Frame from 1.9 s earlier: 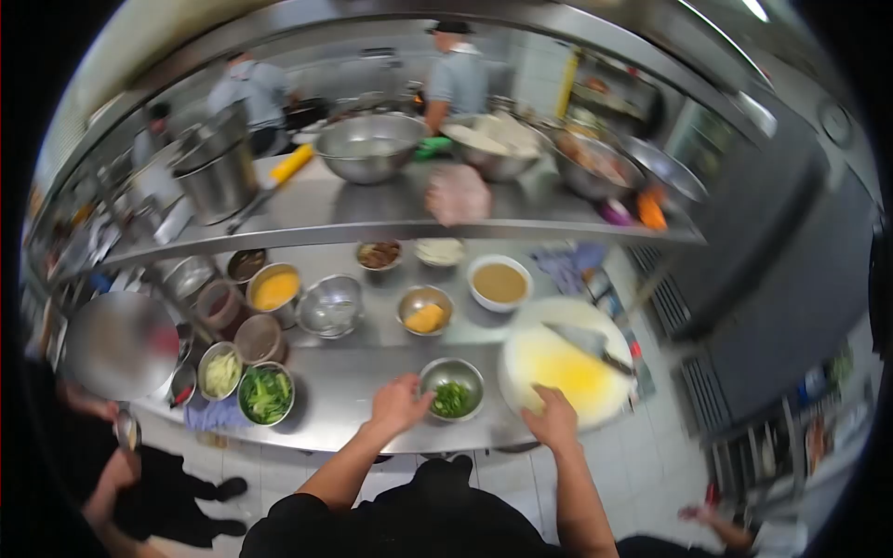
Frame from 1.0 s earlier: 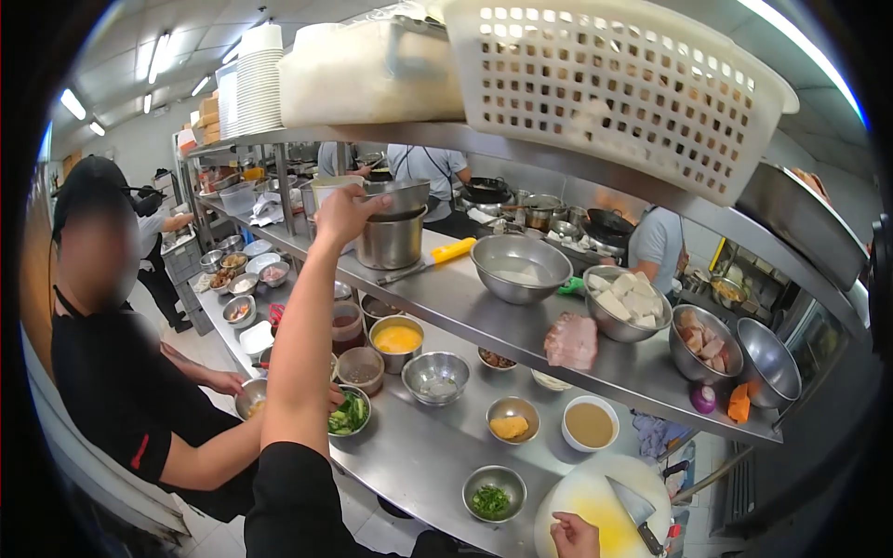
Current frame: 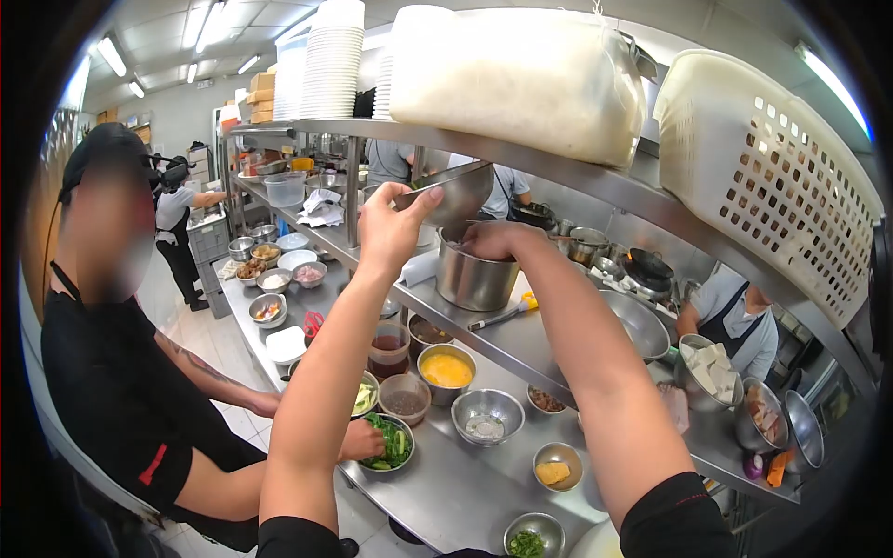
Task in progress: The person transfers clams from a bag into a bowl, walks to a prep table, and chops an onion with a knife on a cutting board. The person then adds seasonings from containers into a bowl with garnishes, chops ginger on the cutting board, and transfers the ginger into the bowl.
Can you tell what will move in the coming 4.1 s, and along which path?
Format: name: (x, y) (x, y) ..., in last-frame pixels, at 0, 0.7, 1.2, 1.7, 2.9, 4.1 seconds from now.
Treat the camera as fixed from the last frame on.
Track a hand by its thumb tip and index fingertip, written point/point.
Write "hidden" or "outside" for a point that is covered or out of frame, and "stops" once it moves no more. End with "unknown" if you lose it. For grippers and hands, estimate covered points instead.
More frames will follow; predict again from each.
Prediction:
steel bowl used as a pot cover: (453, 193) (474, 199) (462, 195) (484, 202) hidden hidden
handful of red onion pieces: hidden hidden (489, 251) (534, 237) outside outside
left hand: (439, 194)/(415, 204) (463, 196)/(440, 207) (451, 195)/(428, 206) (477, 210)/(445, 210) outside/(633, 551) outside
right hand: (465, 254)/(465, 252) (475, 241)/(480, 242) (479, 243)/(478, 244) (531, 220)/(528, 216) outside outside

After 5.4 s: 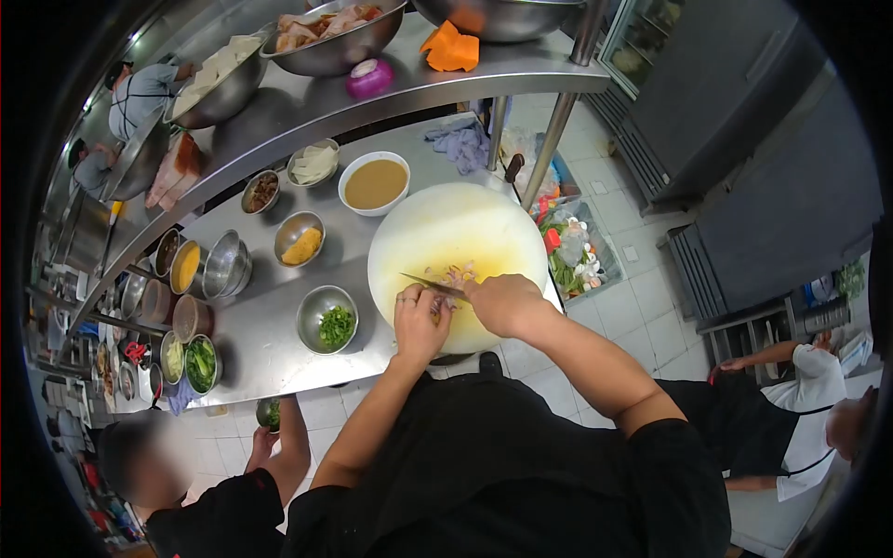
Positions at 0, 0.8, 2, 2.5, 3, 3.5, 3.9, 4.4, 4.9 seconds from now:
handful of red onion pieces: (452, 283) (444, 288) (447, 293) (473, 286) (466, 290) stops
wide kitchen knife with black handle: (440, 287) (427, 297) (495, 243) (478, 262) (458, 269) (446, 280) (441, 285) (444, 293) (438, 302)
left hand: (444, 305)/(437, 299) (431, 318)/(427, 311) (460, 329)/(412, 268) (482, 293)/(470, 273) (464, 298)/(460, 283) (455, 300)/(452, 294) (450, 306)/(447, 302) (450, 316)/(447, 313) (444, 325)/(442, 321)
right hand: (483, 304)/(477, 291) (473, 311)/(473, 304) (527, 275)/(528, 264) (515, 283)/(518, 276) (502, 289)/(502, 282) (493, 297)/(492, 292) (479, 304)/(482, 298) (477, 314)/(478, 312) (475, 320)/(474, 317)

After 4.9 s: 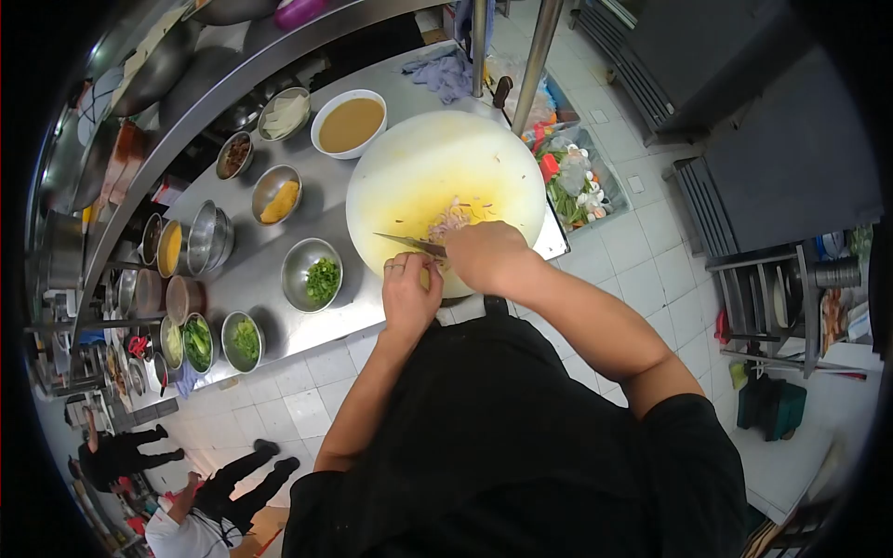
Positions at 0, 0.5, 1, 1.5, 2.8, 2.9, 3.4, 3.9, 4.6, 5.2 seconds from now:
wide kitchen knife with black handle: (417, 244) (427, 229) (500, 206) (442, 212) (492, 165) (481, 174) (537, 213) (460, 226) (376, 258) (339, 262)
left hand: (430, 268)/(428, 264) (428, 274)/(412, 255) (444, 264)/(405, 218) (443, 249)/(424, 224) (478, 230)/(422, 191) (490, 246)/(439, 197) (478, 260)/(417, 209) (457, 228)/(432, 205) (336, 242)/(312, 225) (296, 264)/(288, 255)
right hand: (463, 261)/(463, 257) (475, 246)/(468, 237) (551, 231)/(550, 222) (488, 233)/(491, 224) (523, 192)/(526, 185) (516, 208)/(519, 202) (553, 233)/(559, 239) (462, 263)/(471, 265) (370, 287)/(367, 286) (349, 291)/(348, 290)

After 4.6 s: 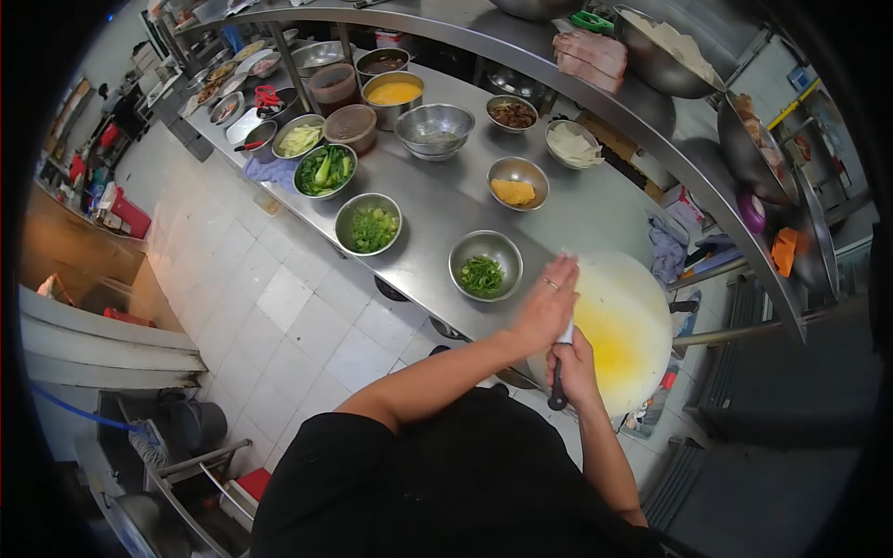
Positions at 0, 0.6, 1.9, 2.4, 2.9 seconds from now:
wide kitchen knife with black handle: (564, 328) (530, 293) (618, 329) stops
steel bowl of green vegetables and minced garlic: (368, 225) (368, 225) (368, 225) (328, 254) (262, 258)
left hand: (574, 298)/(577, 271) (506, 256)/(503, 241) (360, 244)/(366, 252) (296, 271)/(302, 266) (248, 279)/(254, 276)
right hand: (557, 346)/(554, 342) (534, 328)/(531, 325) (436, 320)/(435, 327) (336, 270)/(339, 265) (270, 264)/(271, 265)

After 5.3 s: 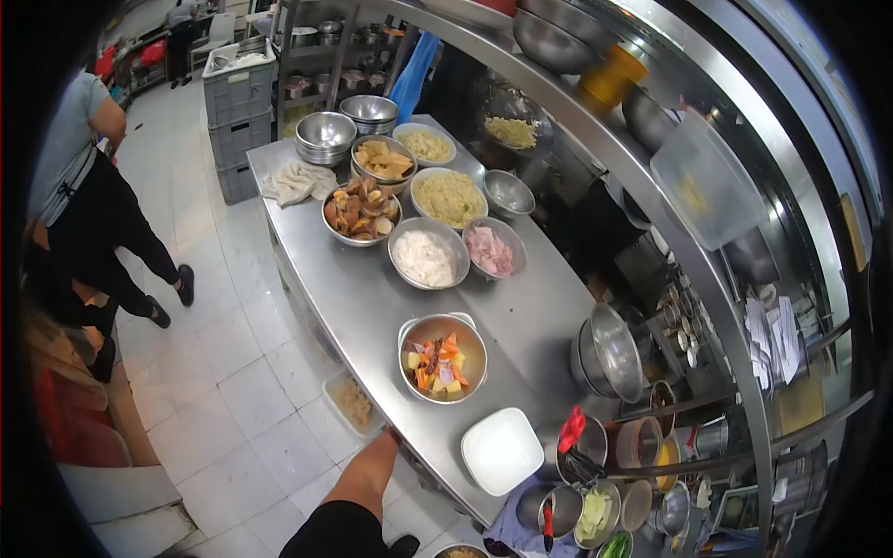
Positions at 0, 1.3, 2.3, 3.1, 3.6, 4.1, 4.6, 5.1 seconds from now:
handful of red onion pieces: outside outside outside (498, 480) (195, 290) (176, 185) (229, 105) (268, 91)
small steel bowl with chopped green garnish: outside outside outside (506, 480) (192, 279) (173, 177) (231, 98) (271, 85)
steel bowl of green vegetables and minced garlic: (462, 551) outside outside outside hidden hidden hidden hidden
white serving dish: hidden outside (615, 552) hidden hidden hidden hidden hidden
left hand: (396, 398)/(410, 394) outside outside (219, 524)/(210, 510) (164, 274)/(175, 275) (156, 189)/(161, 188) (214, 98)/(218, 100) (257, 83)/(260, 86)
right hand: outside/(480, 557) outside outside (511, 522)/(503, 514) (217, 277)/(219, 289) (221, 129)/(230, 132) (249, 126)/(258, 135) (320, 79)/(326, 84)

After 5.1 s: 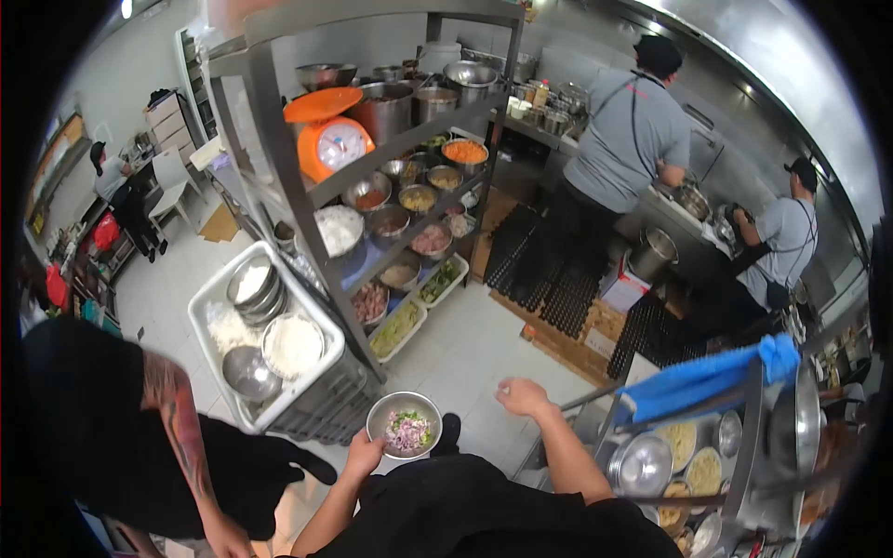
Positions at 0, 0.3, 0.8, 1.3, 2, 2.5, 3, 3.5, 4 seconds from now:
handful of red onion pieces: (406, 434) (427, 325) (460, 195) (471, 131) (505, 112) (502, 120) (485, 131) (455, 141) (464, 135)
small steel bowl with chopped green garnish: (405, 425) (424, 317) (460, 188) (473, 127) (507, 111) (505, 118) (487, 129) (456, 137) (465, 132)
steel bowl with dark seasoning: (470, 75) (470, 75) (469, 71) (477, 72) (515, 112) (522, 114) (504, 140) (453, 168) (448, 171)
left hand: (383, 441)/(383, 431) (402, 359)/(402, 351) (439, 232)/(439, 235) (451, 170)/(451, 174) (485, 138)/(482, 145) (484, 146)/(479, 154) (465, 172)/(458, 178) (424, 201)/(422, 205) (431, 198)/(429, 201)
right hand: (499, 395)/(502, 386) (502, 204)/(506, 181) (498, 74)/(508, 75) (499, 74)/(496, 76) (540, 120)/(541, 113) (542, 123)/(544, 121) (519, 146)/(514, 149) (468, 164)/(467, 172) (467, 160)/(468, 174)

